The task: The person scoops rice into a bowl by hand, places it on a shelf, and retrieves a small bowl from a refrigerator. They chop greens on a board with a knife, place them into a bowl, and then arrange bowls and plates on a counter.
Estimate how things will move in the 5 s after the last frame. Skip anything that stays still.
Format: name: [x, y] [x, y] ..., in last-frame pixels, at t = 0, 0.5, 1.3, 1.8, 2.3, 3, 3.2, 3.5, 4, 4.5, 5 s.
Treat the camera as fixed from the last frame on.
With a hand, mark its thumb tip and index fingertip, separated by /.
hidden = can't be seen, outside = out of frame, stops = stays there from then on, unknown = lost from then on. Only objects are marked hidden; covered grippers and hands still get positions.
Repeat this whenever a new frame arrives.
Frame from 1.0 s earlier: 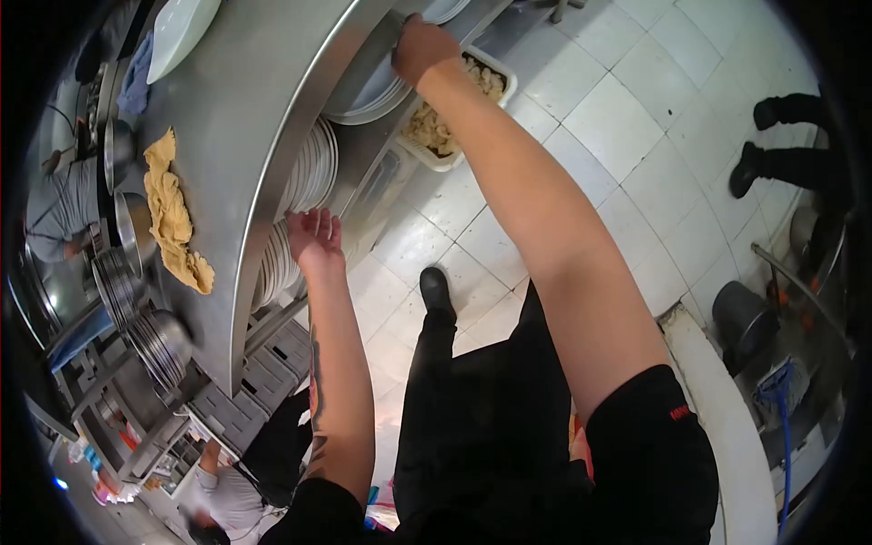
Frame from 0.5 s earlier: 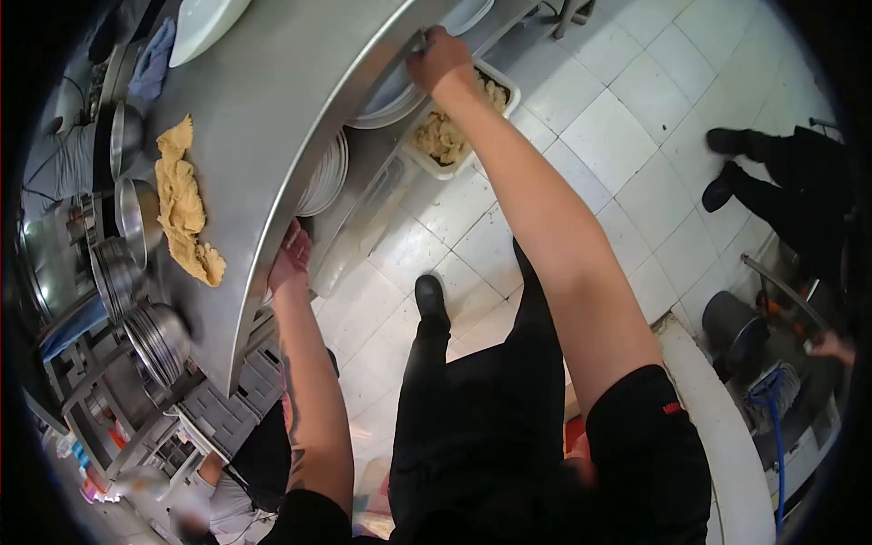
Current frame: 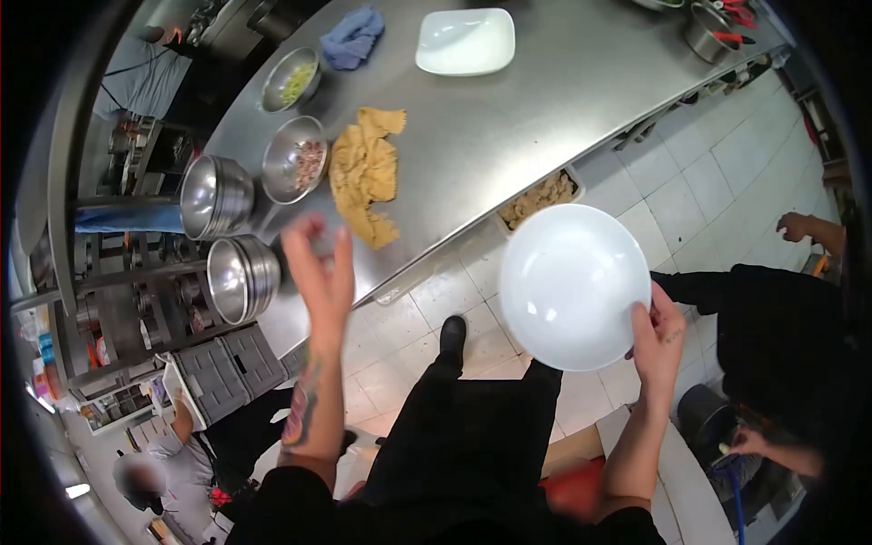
pale blue-white round plate: [574, 287] [334, 100] [324, 104] [324, 104] [324, 104] [324, 104] [324, 104] [324, 104] [324, 104] [324, 104] [369, 70]
pale blue-white round plate: hidden hidden [522, 151] [532, 164] [579, 192] hidden hidden hidden hidden hidden hidden
large cream bowl: hidden hidden [533, 174] [554, 185] [589, 185] [598, 219] [620, 189] [651, 152] [512, 22] [214, 205] [222, 177]
small steel bowl of chopped meat: [294, 159] [266, 126] hidden hidden hidden [250, 123] stops
left hand: [350, 232]/[336, 221] [277, 154]/[274, 138] [494, 178]/[496, 173] [505, 193]/[494, 179] [502, 216]/[497, 200] [460, 334]/[452, 316] [476, 329]/[467, 309] [488, 310]/[473, 286] [443, 233]/[418, 200] [325, 284]/[325, 268] [297, 229]/[300, 222]
right hand: [636, 294]/[632, 269] [368, 80]/[380, 74] [554, 144]/[557, 142] [557, 177]/[567, 167] [614, 198]/[617, 182] [531, 158]/[539, 145] [525, 164]/[528, 154] [636, 185]/[624, 187] [676, 284]/[661, 272] [370, 70]/[384, 50] [395, 33]/[389, 23]

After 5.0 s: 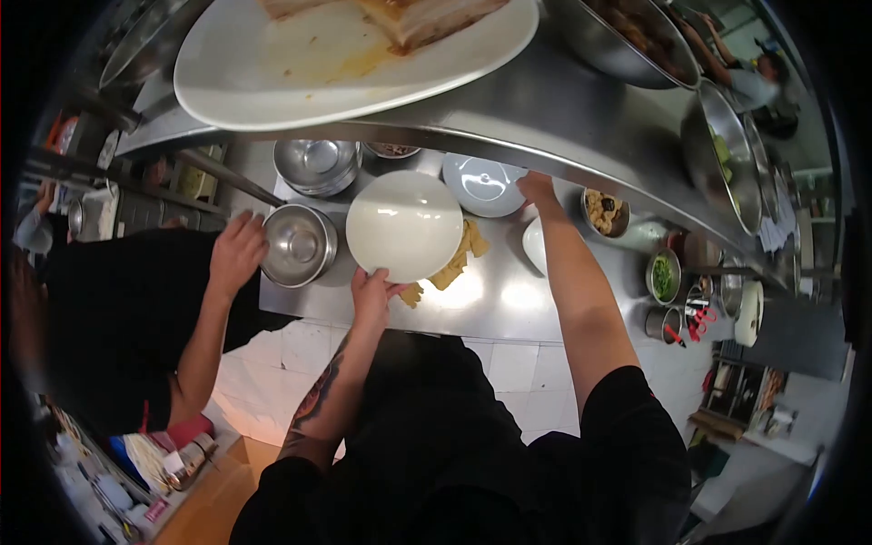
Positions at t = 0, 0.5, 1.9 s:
pale blue-white round plate: [486, 178] [497, 168] [653, 265]
large cream bowl: [405, 226] [417, 185] [648, 294]
left hand: [385, 263]/[382, 253] [396, 216]/[392, 205] [610, 365]/[606, 358]
right hand: [522, 173]/[525, 158] [527, 165]/[532, 151] [644, 426]/[641, 424]

